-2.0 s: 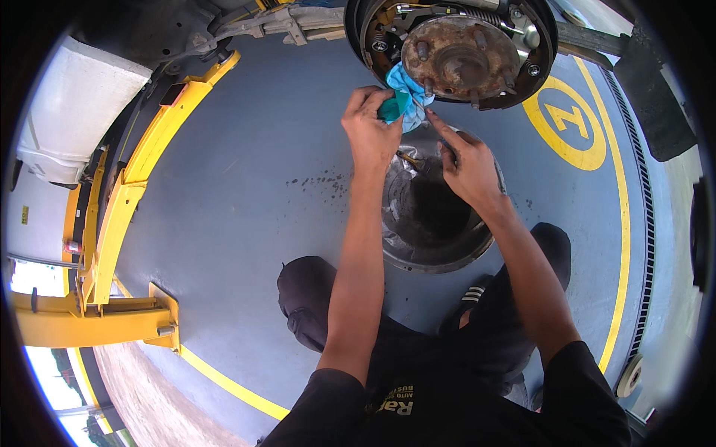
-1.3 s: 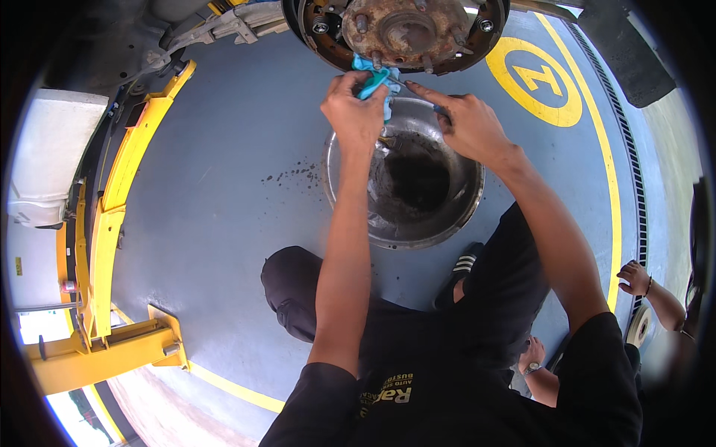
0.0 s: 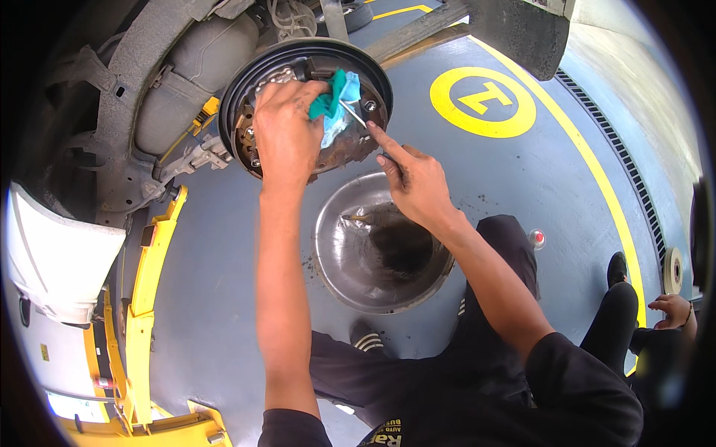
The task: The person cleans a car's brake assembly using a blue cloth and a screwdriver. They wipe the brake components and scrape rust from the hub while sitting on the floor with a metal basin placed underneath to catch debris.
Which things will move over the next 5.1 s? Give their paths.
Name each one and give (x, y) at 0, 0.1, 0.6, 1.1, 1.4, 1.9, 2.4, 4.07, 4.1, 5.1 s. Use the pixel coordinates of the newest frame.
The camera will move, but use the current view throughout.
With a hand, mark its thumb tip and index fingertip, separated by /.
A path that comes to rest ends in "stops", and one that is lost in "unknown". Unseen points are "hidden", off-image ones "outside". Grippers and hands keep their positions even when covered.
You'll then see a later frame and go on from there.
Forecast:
blue and green cloth: (337, 106) (357, 109) (362, 152) (380, 161) (376, 102) (379, 107) (384, 203) (369, 158) (371, 160) (376, 152)
screwdriver with blue-black handle: (380, 145) (394, 156) (428, 184) (486, 146) (492, 147) (482, 150) (483, 149) (482, 150) (482, 149) (473, 149)
left hand: (317, 104)/(321, 84) (322, 119)/(338, 96) (347, 165)/(342, 149) (381, 157)/(365, 154) (400, 106)/(347, 96) (389, 112)/(352, 98) (388, 190)/(385, 188) (386, 168)/(369, 142) (385, 170)/(368, 143) (389, 157)/(375, 139)
right hand: (386, 161)/(375, 127) (390, 163)/(381, 127) (423, 194)/(417, 168) (474, 152)/(472, 143) (479, 154)/(476, 145) (471, 157)/(467, 150) (474, 156)/(470, 146) (473, 159)/(469, 149) (473, 158)/(469, 148) (466, 159)/(461, 149)

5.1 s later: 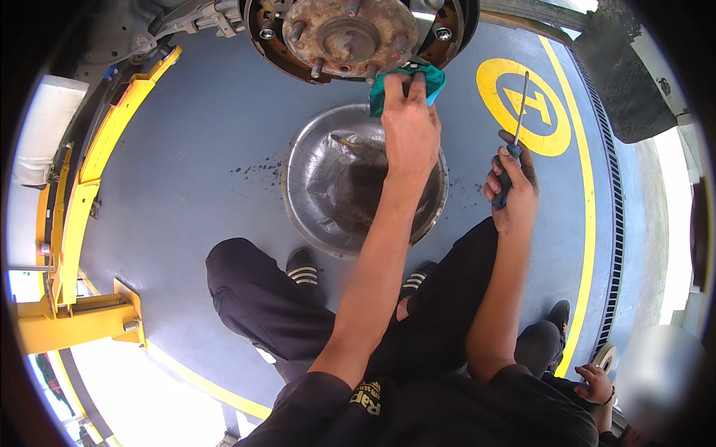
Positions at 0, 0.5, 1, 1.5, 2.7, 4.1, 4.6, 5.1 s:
blue and green cloth: (409, 86) (440, 113) (420, 165) (375, 161) (388, 87) (361, 140) (305, 73) (315, 82)
screwdriver with blue-black handle: (515, 145) (517, 146) (495, 142) (496, 160) (494, 188) (446, 193) (364, 125) (365, 117)
left hand: (421, 98)/(417, 72) (442, 116)/(436, 96) (395, 154)/(392, 130) (386, 148)/(381, 141) (375, 76)/(363, 76) (354, 114)/(350, 111) (302, 72)/(285, 60) (302, 95)/(301, 72)
right hand: (503, 149)/(500, 137) (502, 150)/(500, 139) (453, 160)/(471, 153) (460, 167)/(474, 161) (481, 194)/(492, 182) (441, 202)/(448, 177) (362, 137)/(359, 112) (363, 121)/(359, 100)

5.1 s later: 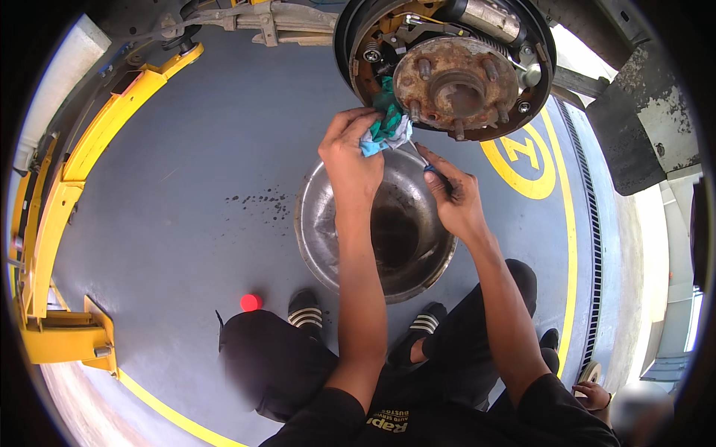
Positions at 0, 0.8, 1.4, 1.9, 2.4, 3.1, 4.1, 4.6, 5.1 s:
blue and green cloth: (387, 121) (401, 130) (390, 172) (394, 146) (391, 97) (374, 106) (373, 61) (379, 68) (343, 102)
screwdriver with blue-black handle: (427, 165) (452, 184) (460, 244) (451, 237) (415, 182) (399, 170) (426, 250) (433, 249) (434, 249)
left hand: (368, 132)/(376, 107) (401, 152)/(396, 134) (390, 168)/(383, 151) (395, 154)/(387, 138) (385, 105)/(379, 74) (366, 116)/(356, 89) (373, 61)/(341, 34) (378, 59)/(349, 24) (315, 90)/(295, 74)
right hand: (426, 170)/(422, 147) (449, 195)/(445, 172) (449, 260)/(465, 237) (437, 250)/(458, 227) (403, 198)/(423, 175) (394, 186)/(413, 163) (422, 262)/(430, 243) (426, 262)/(437, 241) (429, 261)/(438, 240)

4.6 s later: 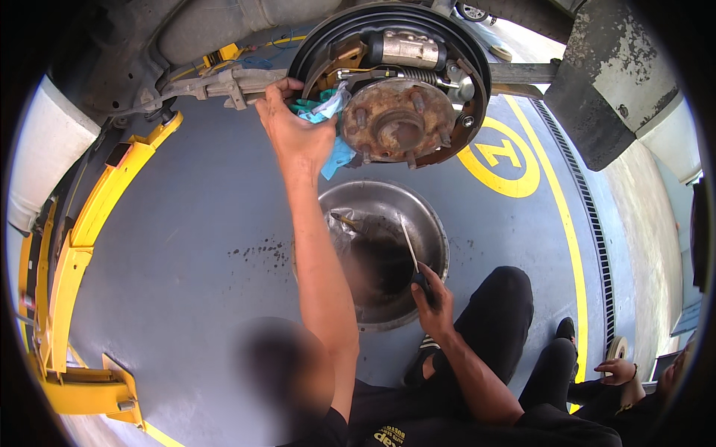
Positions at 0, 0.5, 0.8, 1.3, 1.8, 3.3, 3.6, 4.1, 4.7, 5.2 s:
blue and green cloth: (329, 121) (304, 158) (248, 180) (397, 252) (443, 269) (459, 48) (464, 59) (450, 146) (453, 73) (475, 112)
screwdriver with blue-black handle: (417, 272) (417, 272) (417, 272) (473, 249) (494, 252) (523, 142) (498, 125) (428, 217) (507, 178) (483, 166)
left hand: (327, 113)/(296, 86) (278, 153)/(259, 141) (227, 185)/(222, 181) (371, 248)/(361, 227) (370, 242)/(368, 230) (480, 39)/(478, 13) (473, 49)/(493, 46) (464, 155)/(458, 155) (468, 65)/(486, 51) (484, 87)/(480, 86)
right hand: (412, 285)/(420, 264) (414, 283)/(420, 263) (404, 279)/(406, 277) (468, 253)/(444, 250) (470, 268)/(466, 254) (523, 156)/(522, 129) (498, 137)/(496, 108) (428, 223)/(429, 204) (502, 187)/(505, 160) (477, 172)/(480, 146)

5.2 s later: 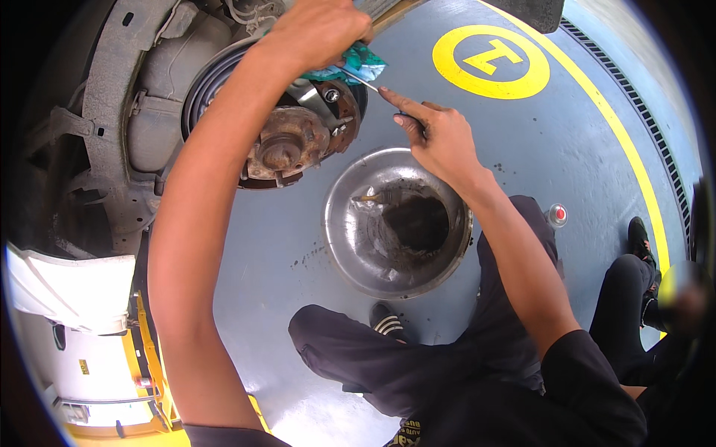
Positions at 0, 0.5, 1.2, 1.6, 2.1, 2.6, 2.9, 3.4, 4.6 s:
blue and green cloth: (354, 65) (350, 54) (348, 60) (372, 108) (436, 195) (279, 177) (191, 166) (202, 180) (404, 213)
screwdriver with blue-black handle: (399, 108) (386, 114) (371, 115) (377, 171) (383, 249) (419, 229) (435, 203) (427, 168) (439, 131)
left hand: (339, 38)/(339, 38) (325, 33)/(330, 31) (320, 52)/(335, 39) (382, 104)/(378, 104) (398, 185)/(412, 175) (266, 179)/(249, 169) (188, 166)/(170, 164) (205, 178)/(190, 178) (415, 208)/(395, 178)
right hand: (397, 118)/(381, 93) (384, 117)/(372, 95) (371, 126)/(365, 101) (373, 170)/(369, 153) (386, 258)/(380, 246) (415, 242)/(416, 226) (426, 218)/(427, 192) (424, 191)/(425, 154) (415, 177)/(421, 146)

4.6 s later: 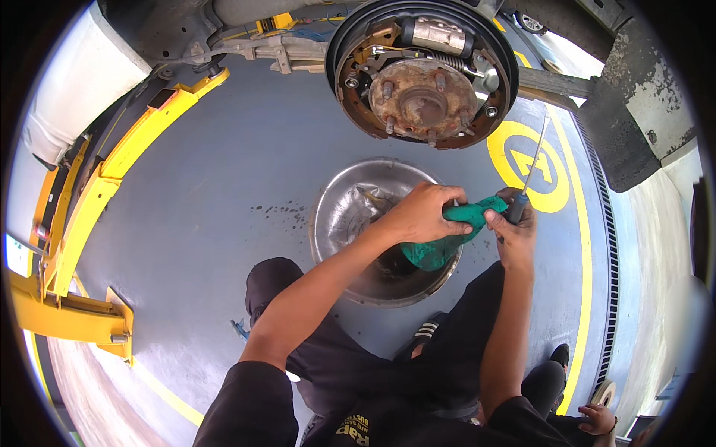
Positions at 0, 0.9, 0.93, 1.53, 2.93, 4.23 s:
blue and green cloth: (451, 231) (422, 152) (395, 126) (359, 24) (277, 74) (285, 70)
screwdriver with blue-black handle: (522, 194) (548, 199) (547, 199) (553, 203) (534, 193) (533, 192)
left hand: (465, 233)/(461, 200) (427, 122)/(428, 102) (392, 87)/(392, 68) (336, 31)/(359, 24) (250, 49)/(252, 44) (279, 41)/(268, 42)
right hand: (486, 211)/(497, 193) (536, 191)/(532, 192) (536, 191)/(532, 192) (539, 195)/(537, 198) (521, 190)/(516, 192) (520, 189)/(516, 192)

